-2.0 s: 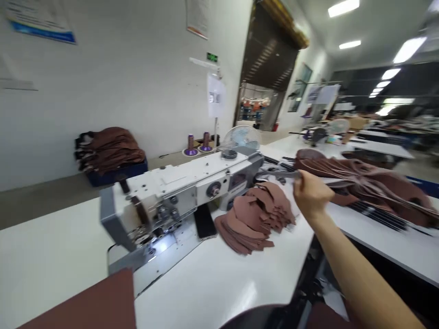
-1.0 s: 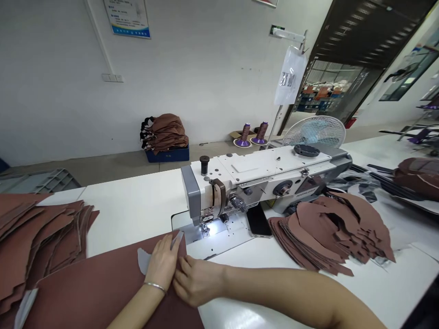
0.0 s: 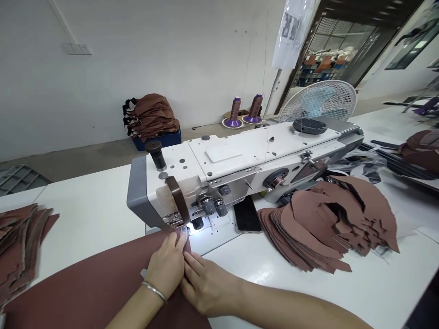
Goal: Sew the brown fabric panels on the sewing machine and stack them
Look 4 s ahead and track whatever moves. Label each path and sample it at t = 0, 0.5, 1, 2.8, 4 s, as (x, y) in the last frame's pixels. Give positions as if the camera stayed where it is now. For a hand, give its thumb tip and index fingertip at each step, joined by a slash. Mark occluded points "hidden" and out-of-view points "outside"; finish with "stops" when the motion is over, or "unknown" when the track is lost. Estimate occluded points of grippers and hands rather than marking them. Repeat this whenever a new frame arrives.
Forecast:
large brown fabric panel: (103, 291) (102, 292) (101, 294) (107, 271) (108, 261)
curved gray-backed fabric trim: (168, 258) (167, 258) (169, 258) (180, 242) (184, 242)
left hand: (176, 249)/(184, 234) (176, 248)/(185, 233) (177, 257)/(186, 246) (167, 243)/(179, 236) (178, 242)/(181, 244)

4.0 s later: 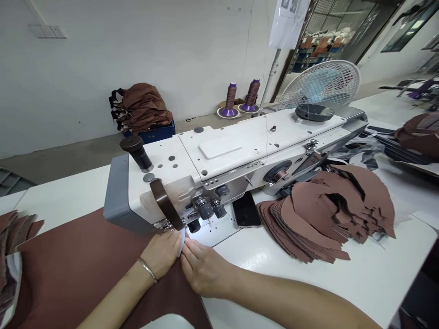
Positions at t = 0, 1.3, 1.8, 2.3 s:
large brown fabric panel: (99, 270) (102, 241) stops
right hand: (185, 266)/(181, 255) (176, 263)/(170, 251) (175, 260)/(169, 249) (176, 265)/(170, 254)

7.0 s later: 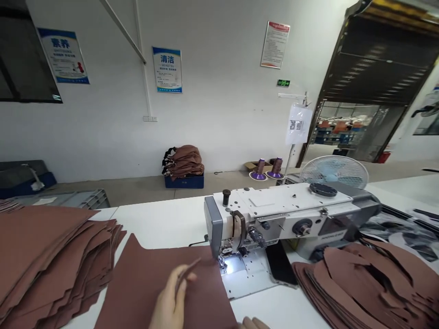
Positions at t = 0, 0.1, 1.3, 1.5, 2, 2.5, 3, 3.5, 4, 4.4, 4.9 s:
large brown fabric panel: hidden (164, 291) (175, 307) (178, 310) (181, 310) (179, 309) (179, 306) (179, 295) (176, 293) (173, 289) (175, 285)
curved gray-backed fabric trim: (182, 276) (178, 261) (204, 282) (206, 281) (207, 282) (206, 282) (211, 288) (210, 282) (209, 280) (210, 279) (219, 272)
left hand: (186, 279)/(191, 270) (178, 267)/(189, 256) (213, 284)/(220, 274) (215, 281)/(222, 271) (217, 280)/(223, 270) (217, 280)/(223, 270) (219, 285)/(223, 277) (218, 277)/(223, 271) (216, 276)/(222, 271) (217, 276)/(222, 274) (221, 274)/(223, 277)

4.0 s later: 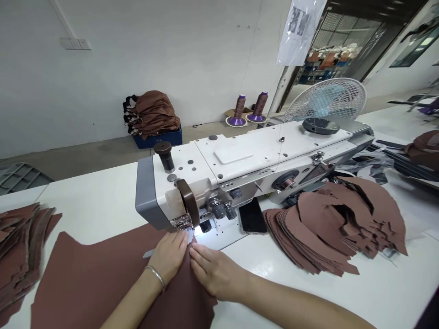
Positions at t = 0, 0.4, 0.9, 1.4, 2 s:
large brown fabric panel: (120, 283) (116, 280) (117, 275) (109, 268) (108, 257)
curved gray-backed fabric trim: (171, 249) (173, 246) (184, 237) (185, 237) (187, 241)
left hand: (180, 243)/(188, 234) (181, 242)/(189, 236) (186, 240)/(189, 239) (183, 251)/(188, 251) (182, 244)/(190, 237)

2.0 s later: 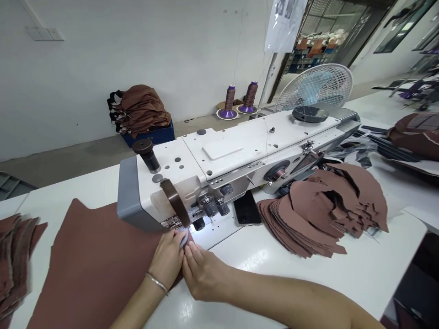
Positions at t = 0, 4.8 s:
large brown fabric panel: (99, 265) (124, 274)
left hand: (178, 242)/(186, 234) (13, 283)/(8, 279)

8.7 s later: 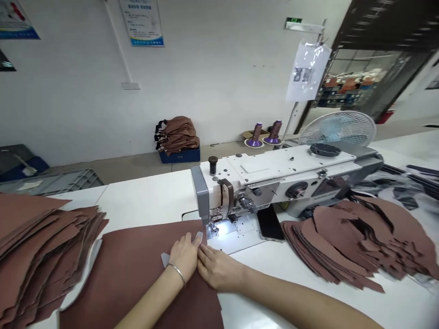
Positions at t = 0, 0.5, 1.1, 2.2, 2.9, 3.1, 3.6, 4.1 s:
large brown fabric panel: (141, 276) (155, 269) (161, 263) (158, 264) (164, 254) (165, 253) (166, 252) (168, 248)
curved gray-backed fabric trim: (85, 271) (99, 271) hidden hidden hidden hidden (118, 246) (123, 235)
curved gray-backed fabric trim: (182, 254) (197, 257) (198, 252) (201, 252) (209, 242) (209, 241) (213, 235) (213, 234)
left hand: (193, 246)/(199, 236) (207, 246)/(212, 235) (211, 243)/(215, 232) (212, 250)/(215, 241) (211, 243)/(216, 235) (211, 243)/(215, 235) (206, 235)/(214, 235) (205, 232)/(213, 234)
right hand: (202, 271)/(196, 259) (217, 286)/(214, 276) (220, 282)/(216, 271) (222, 281)/(218, 271) (221, 263)/(216, 255) (221, 261)/(216, 254) stops

